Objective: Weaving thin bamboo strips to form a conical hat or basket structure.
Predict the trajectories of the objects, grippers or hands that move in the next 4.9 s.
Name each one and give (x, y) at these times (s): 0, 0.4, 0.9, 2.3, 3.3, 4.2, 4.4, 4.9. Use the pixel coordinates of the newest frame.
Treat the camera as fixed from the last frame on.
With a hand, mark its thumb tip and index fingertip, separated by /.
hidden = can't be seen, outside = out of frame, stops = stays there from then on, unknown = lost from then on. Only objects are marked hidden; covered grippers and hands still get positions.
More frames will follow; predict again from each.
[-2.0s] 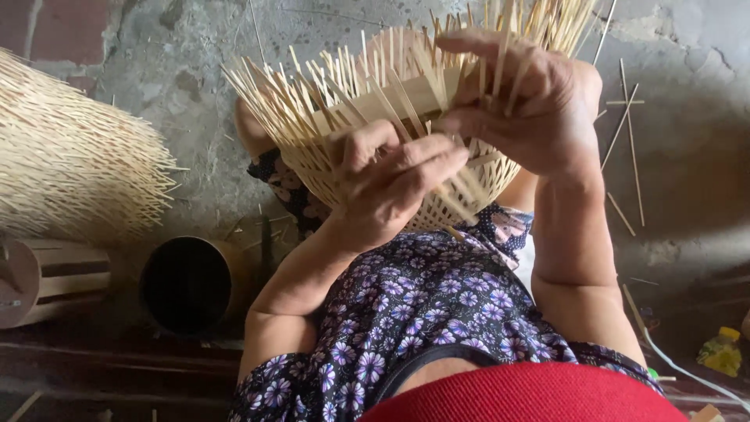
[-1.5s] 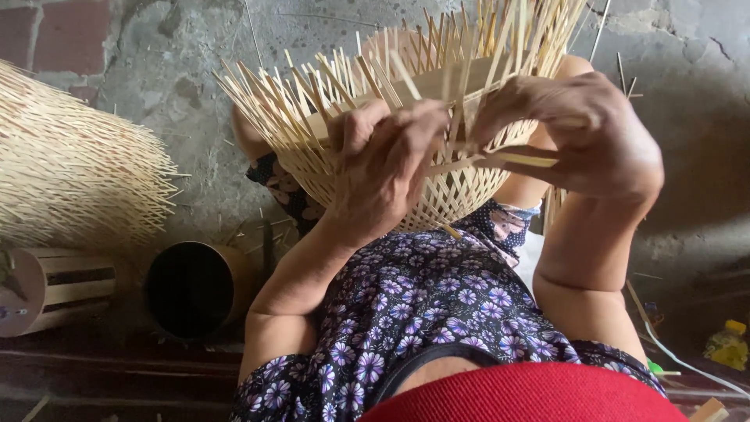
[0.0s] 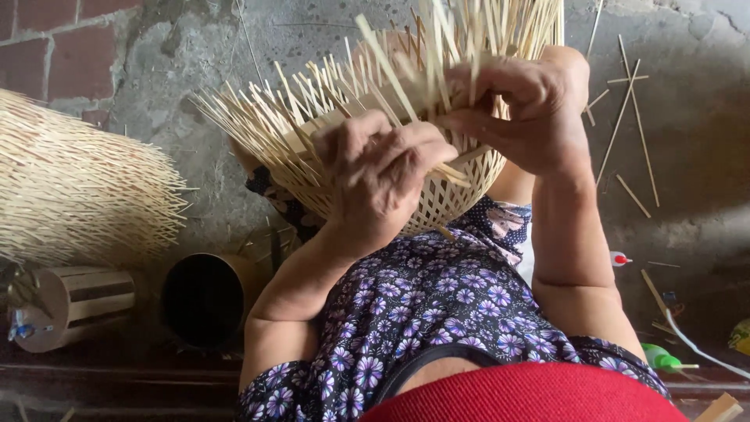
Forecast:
left hand: (441, 138)/(445, 143) (429, 134)/(432, 126) (446, 144)/(444, 127) (451, 128)/(455, 88) (284, 179)/(174, 168) (259, 171)/(266, 159) (240, 180)/(254, 175) (312, 220)/(231, 157)
right hand: (452, 122)/(460, 103) (453, 132)/(454, 101) (455, 127)/(454, 115) (550, 117)/(557, 107) (566, 90)/(565, 79) (521, 127)/(546, 65) (503, 175)/(568, 69) (521, 153)/(564, 19)

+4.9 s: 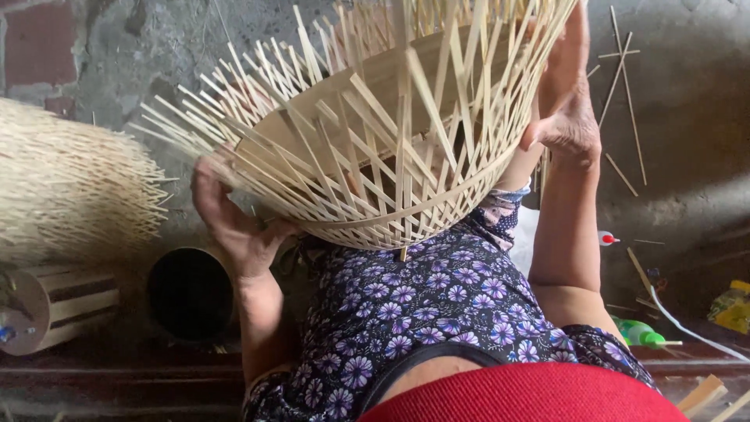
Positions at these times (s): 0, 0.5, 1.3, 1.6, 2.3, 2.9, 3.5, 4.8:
partly woven bamboo basket: (381, 129) (374, 133) (371, 121) (362, 132) (361, 148) (344, 153) stops
left hand: (300, 233)/(201, 171) (286, 210)/(219, 169) (290, 182)/(235, 143) (287, 205)/(209, 161) (381, 165)/(350, 166) (388, 184)/(374, 185) (353, 143)/(294, 117) (390, 134)/(363, 106)
right hand: (526, 154)/(574, 0) (514, 155)/(576, 10) (527, 102)/outside (544, 101)/outside (376, 147)/(402, 106) (358, 165)/(364, 142) (373, 160)/(378, 152) (417, 161)/(412, 158)

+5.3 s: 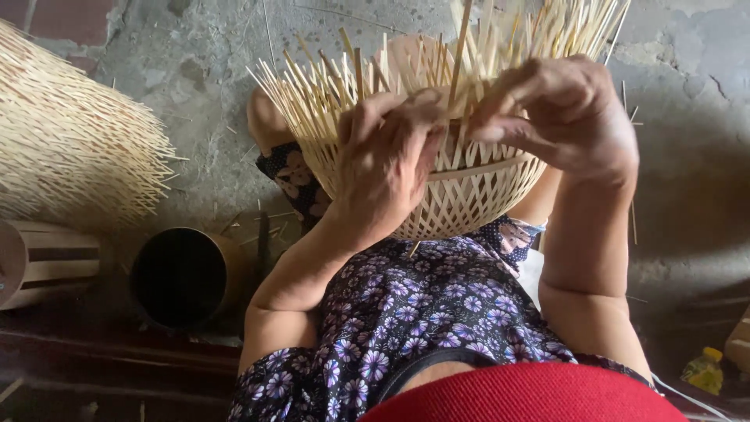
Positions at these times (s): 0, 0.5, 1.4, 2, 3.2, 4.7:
partly woven bamboo basket: (431, 123) (430, 127) (444, 122) (441, 123) (441, 125) (416, 131)
left hand: (447, 135)/(438, 120) (456, 136)/(470, 132) (464, 126)/(465, 110) (478, 119)/(478, 103) (474, 128)/(495, 83) (455, 150)/(458, 93)
right hand: (484, 128)/(489, 125) (503, 107)/(507, 76) (474, 142)/(484, 125) (536, 131)/(545, 114) (506, 119)/(527, 113) (471, 142)/(483, 117)

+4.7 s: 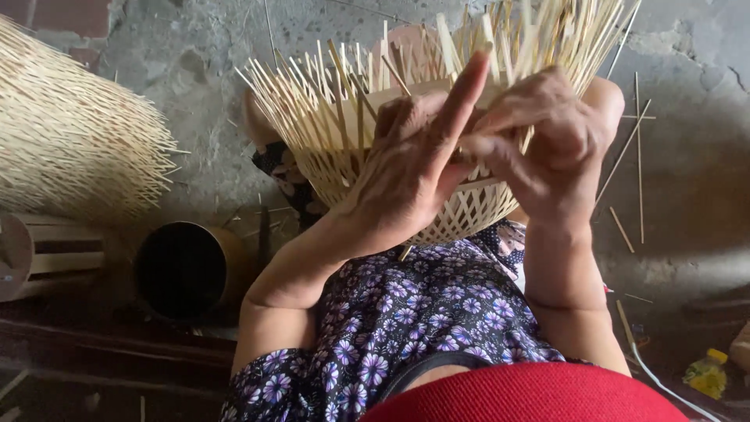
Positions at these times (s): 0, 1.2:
left hand: (461, 148)/(466, 91) (450, 177)/(469, 154)
right hand: (479, 141)/(491, 115) (467, 114)/(486, 118)

